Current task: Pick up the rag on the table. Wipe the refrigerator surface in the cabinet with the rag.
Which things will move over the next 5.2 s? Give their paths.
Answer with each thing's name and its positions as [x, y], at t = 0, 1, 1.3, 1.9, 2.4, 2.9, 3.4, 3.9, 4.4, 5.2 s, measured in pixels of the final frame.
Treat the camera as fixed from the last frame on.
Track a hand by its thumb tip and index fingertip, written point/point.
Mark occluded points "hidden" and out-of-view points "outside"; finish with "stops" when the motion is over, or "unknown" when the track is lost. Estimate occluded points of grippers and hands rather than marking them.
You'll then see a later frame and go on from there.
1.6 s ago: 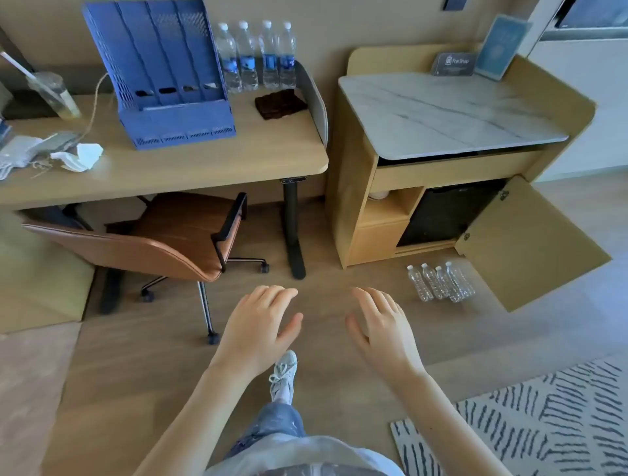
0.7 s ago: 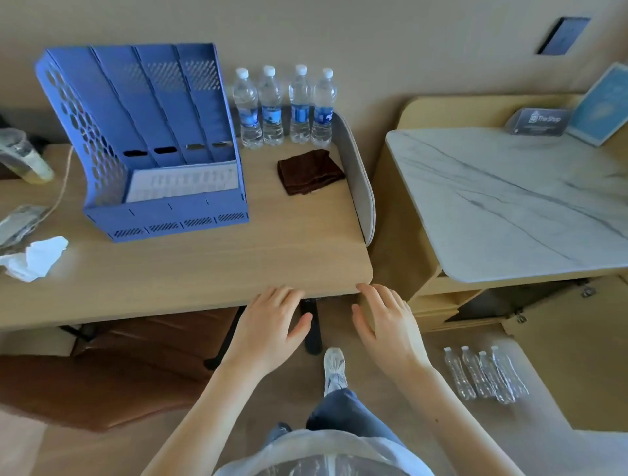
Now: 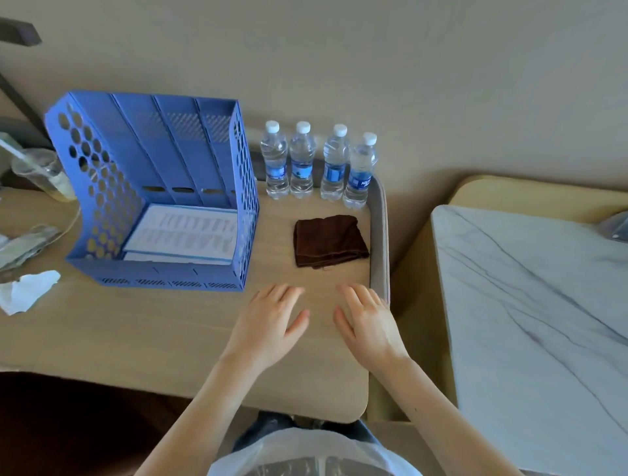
dark brown rag: [330, 240] [330, 240] [324, 242] [334, 233] [355, 291] [362, 316] outside outside outside hidden
left hand: [305, 312]/[302, 294] [306, 245]/[305, 245] [301, 248]/[301, 249] [297, 255]/[296, 247] [311, 303]/[308, 291] [315, 323]/[314, 298] [241, 465]/[262, 417] outside outside unknown
right hand: [339, 307]/[339, 292] [332, 239]/[339, 219] [329, 244]/[337, 223] [331, 241]/[341, 214] [348, 299]/[360, 269] [353, 322]/[369, 290] outside/[319, 453] outside unknown

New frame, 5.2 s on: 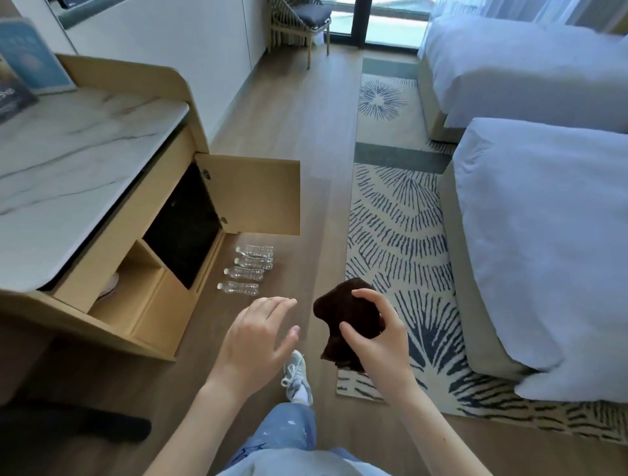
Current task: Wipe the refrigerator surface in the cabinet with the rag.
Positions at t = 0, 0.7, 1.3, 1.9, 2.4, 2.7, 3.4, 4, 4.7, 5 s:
dark brown rag: [348, 320] [262, 148] [205, 138] [194, 190] [195, 235] [193, 238] [206, 218] [185, 215] [181, 220] [181, 230]
left hand: [295, 326]/[293, 308] [219, 172]/[220, 173] [187, 166]/[178, 175] [184, 219]/[173, 220] [169, 251]/[142, 259] [166, 253]/[143, 261] [165, 231]/[150, 222] [159, 233]/[148, 227] stops
right hand: [343, 328]/[351, 295] [263, 154]/[259, 127] [209, 147]/[193, 126] [198, 195]/[184, 182] [196, 240]/[187, 231] [193, 239]/[186, 230] [203, 216]/[199, 206] [180, 214]/[182, 199] [176, 219]/[176, 208] [178, 232]/[174, 223]

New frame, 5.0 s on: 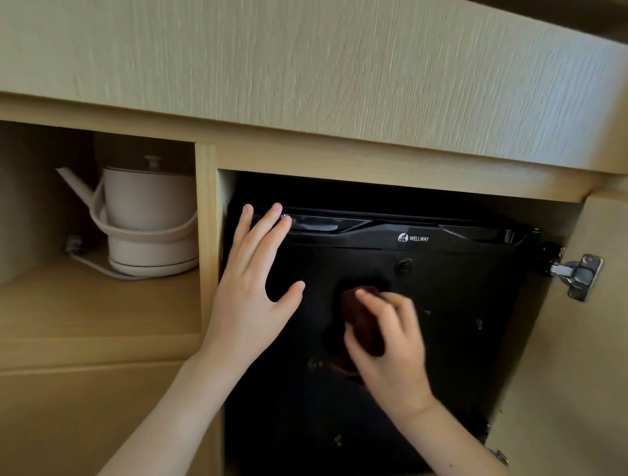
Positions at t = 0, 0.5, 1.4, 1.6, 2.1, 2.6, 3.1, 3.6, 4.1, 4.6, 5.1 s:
dark brown rag: [361, 326] [374, 319] [349, 333] [382, 299] [418, 321] [451, 322] [468, 323] [484, 329] [461, 343] [481, 308] [490, 305]
left hand: [297, 279]/[286, 217] [297, 278]/[285, 214] [302, 279]/[294, 226] [303, 283]/[307, 232] [312, 287]/[320, 240] [342, 297]/[356, 261] [364, 299]/[377, 264] [370, 300]/[384, 263] [370, 301]/[382, 264] stops
right hand: [352, 327]/[364, 289] [364, 311]/[379, 277] [340, 339]/[344, 300] [371, 292]/[389, 260] [409, 309]/[430, 278] [442, 301]/[467, 277] [462, 300]/[487, 280] [481, 302]/[507, 283] [454, 319]/[475, 299] [499, 272]/[525, 265] [511, 268]/[531, 262]

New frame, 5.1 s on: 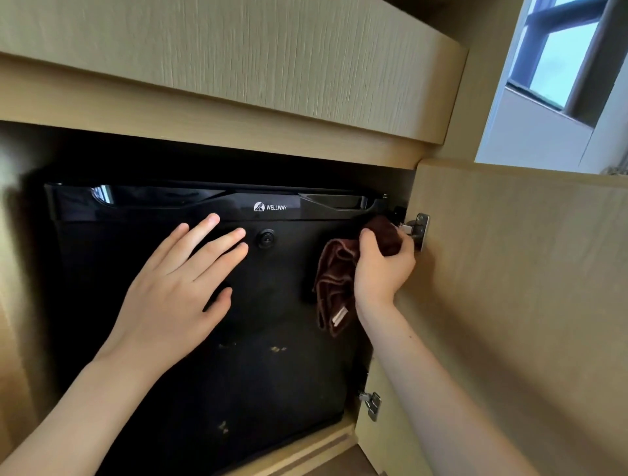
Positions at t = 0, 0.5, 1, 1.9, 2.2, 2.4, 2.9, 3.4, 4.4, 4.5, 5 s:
dark brown rag: [353, 267] [337, 274] [328, 277] [299, 336] [288, 320] [286, 343] [274, 336] [251, 355] [234, 353] [238, 316] [216, 325]
left hand: [227, 280]/[241, 240] [223, 280]/[239, 241] [218, 283]/[235, 245] [203, 290]/[219, 253] [201, 290]/[217, 254] [199, 291]/[214, 257] [174, 295]/[179, 249] [167, 295]/[174, 251] [146, 314]/[156, 269] [138, 327]/[146, 275] [129, 358]/[140, 295]
right hand: [367, 231]/[383, 224] [342, 239]/[365, 228] [325, 247]/[349, 232] [296, 302]/[321, 291] [282, 296]/[309, 281] [277, 313]/[300, 300] [265, 309]/[286, 291] [240, 332]/[259, 310] [223, 339]/[230, 309] [226, 296]/[241, 266] [205, 311]/[216, 278]

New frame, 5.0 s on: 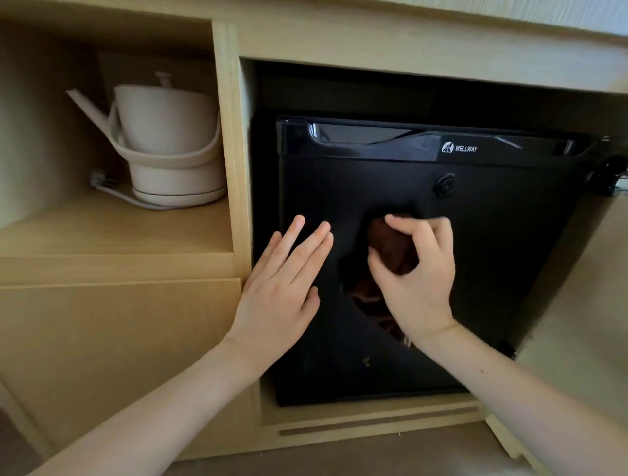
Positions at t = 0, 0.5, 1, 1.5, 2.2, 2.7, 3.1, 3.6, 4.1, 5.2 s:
dark brown rag: [386, 266] [383, 266] [394, 260] [394, 261] [410, 250] [396, 275] [366, 326] [348, 313] [352, 280] [351, 359]
left hand: [309, 282]/[325, 229] [304, 284]/[325, 230] [306, 287]/[326, 232] [319, 287]/[324, 230] [317, 266]/[288, 204] [309, 296]/[283, 231] [310, 296]/[281, 232] [307, 297]/[280, 233] [305, 298]/[281, 232] [302, 300]/[277, 245]
right hand: [373, 251]/[390, 221] [371, 251]/[384, 220] [382, 238]/[401, 207] [382, 242]/[400, 210] [400, 225]/[426, 200] [386, 253]/[403, 228] [357, 315]/[357, 289] [343, 302]/[337, 276] [342, 264]/[352, 234] [343, 341]/[378, 345]

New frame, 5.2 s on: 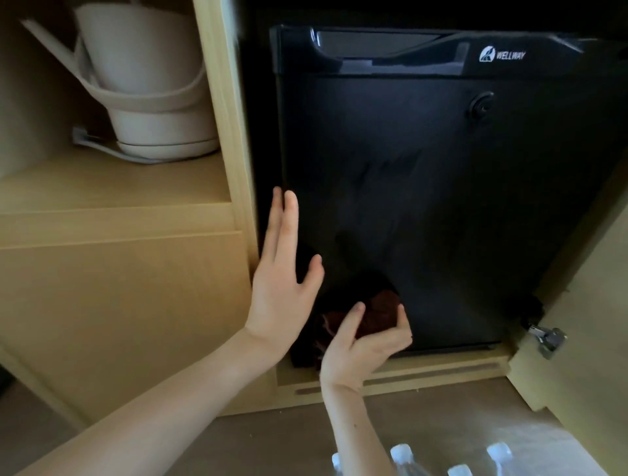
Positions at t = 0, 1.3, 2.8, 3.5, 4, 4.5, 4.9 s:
dark brown rag: [368, 318] [373, 291] [398, 334] [421, 327] [449, 327] [445, 305] [469, 285]
left hand: [313, 257]/[282, 194] [313, 255]/[283, 194] [314, 255]/[292, 193] [362, 253]/[366, 201] [385, 240]/[397, 188] [410, 231]/[422, 181] [414, 233]/[429, 184]
right hand: [359, 299]/[395, 303] [372, 276]/[406, 271] [411, 319]/[436, 326] [441, 310]/[464, 313] [483, 310]/[503, 318] [455, 284]/[481, 279] [474, 262]/[503, 256]

